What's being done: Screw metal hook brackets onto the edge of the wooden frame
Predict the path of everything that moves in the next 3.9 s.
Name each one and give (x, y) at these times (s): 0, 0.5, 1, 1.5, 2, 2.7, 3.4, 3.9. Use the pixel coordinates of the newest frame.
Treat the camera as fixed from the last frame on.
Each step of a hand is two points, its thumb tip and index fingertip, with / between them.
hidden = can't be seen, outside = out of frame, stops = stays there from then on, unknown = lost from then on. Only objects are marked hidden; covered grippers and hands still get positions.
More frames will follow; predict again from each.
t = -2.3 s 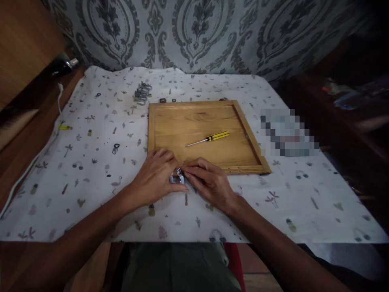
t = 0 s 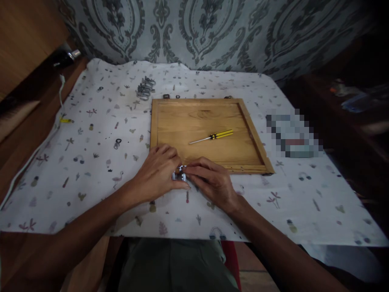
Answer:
right hand: (187, 173)/(178, 172) (186, 172)/(180, 174) (185, 172)/(178, 175) (187, 172)/(179, 170) (193, 170)/(187, 171) (202, 162)/(196, 159) (187, 171)/(183, 172) (187, 172)/(182, 173)

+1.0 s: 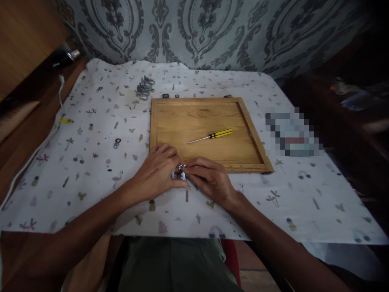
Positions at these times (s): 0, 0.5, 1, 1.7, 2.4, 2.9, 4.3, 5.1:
right hand: (185, 171)/(177, 174) (186, 171)/(178, 169) (192, 169)/(187, 170) (201, 161)/(195, 158) (186, 170)/(183, 171) (187, 171)/(181, 172) stops

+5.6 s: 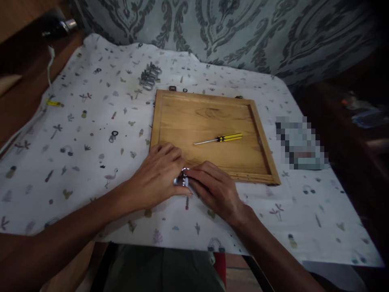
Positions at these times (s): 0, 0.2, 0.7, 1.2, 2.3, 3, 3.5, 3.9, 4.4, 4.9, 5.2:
yellow and black screwdriver: (219, 140) (219, 140) (219, 140) (218, 138) (235, 165) (227, 163) (216, 160) (207, 155) (213, 157) (214, 157) (217, 159)
left hand: (196, 190)/(179, 175) (196, 190)/(179, 175) (190, 193)/(178, 175) (189, 194)/(178, 175) (190, 194)/(178, 173) (191, 192)/(179, 174) (190, 192)/(180, 173) (192, 190)/(178, 174) (190, 191)/(179, 173) (194, 189)/(177, 173) (195, 190)/(178, 173)
right hand: (188, 177)/(180, 174) (188, 176)/(181, 177) (208, 170)/(204, 167) (237, 140)/(230, 135) (274, 155)/(260, 155) (257, 155)/(244, 151) (234, 154)/(220, 132) (205, 142)/(209, 139) (233, 147)/(214, 130) (249, 146)/(218, 125) (243, 152)/(229, 142)

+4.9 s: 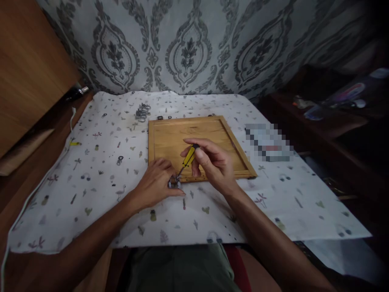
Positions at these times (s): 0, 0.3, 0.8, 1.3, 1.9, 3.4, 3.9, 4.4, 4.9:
yellow and black screwdriver: (187, 161) (188, 162) (187, 161) (186, 162) (185, 162) (187, 164) (187, 165) (187, 165) (195, 165)
right hand: (195, 151)/(184, 142) (191, 154)/(191, 150) (192, 155)/(185, 147) (194, 154)/(183, 145) (191, 156)/(186, 149) (190, 160)/(186, 151) (191, 160)/(183, 152) (189, 161)/(181, 152) (198, 154)/(200, 151)

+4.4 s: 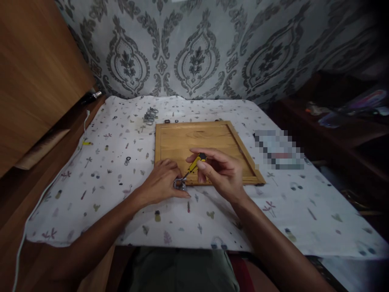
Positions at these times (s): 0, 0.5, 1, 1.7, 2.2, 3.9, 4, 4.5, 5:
yellow and black screwdriver: (193, 167) (201, 167) (197, 168) (195, 167) stops
right hand: (195, 163)/(188, 154) (204, 156)/(207, 154) (198, 159)/(200, 158) (197, 162)/(196, 154) (193, 166)/(197, 158) (191, 169)/(193, 158) (194, 166)/(186, 151) (189, 171)/(195, 160) (190, 170)/(196, 163)

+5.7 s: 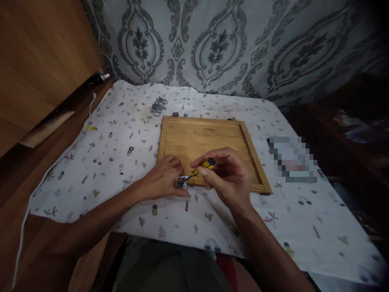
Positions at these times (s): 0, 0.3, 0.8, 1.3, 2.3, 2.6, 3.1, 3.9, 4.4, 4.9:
yellow and black screwdriver: (200, 170) (208, 172) (204, 169) (200, 168) (199, 171) (204, 171) (201, 172) (199, 177) stops
right hand: (194, 167)/(202, 161) (212, 163)/(213, 157) (204, 162)/(206, 157) (205, 165)/(200, 148) (199, 168)/(200, 160) (208, 166)/(210, 157) (202, 168)/(204, 159) (193, 180)/(203, 175) (199, 176)/(201, 168) (202, 173)/(199, 160)

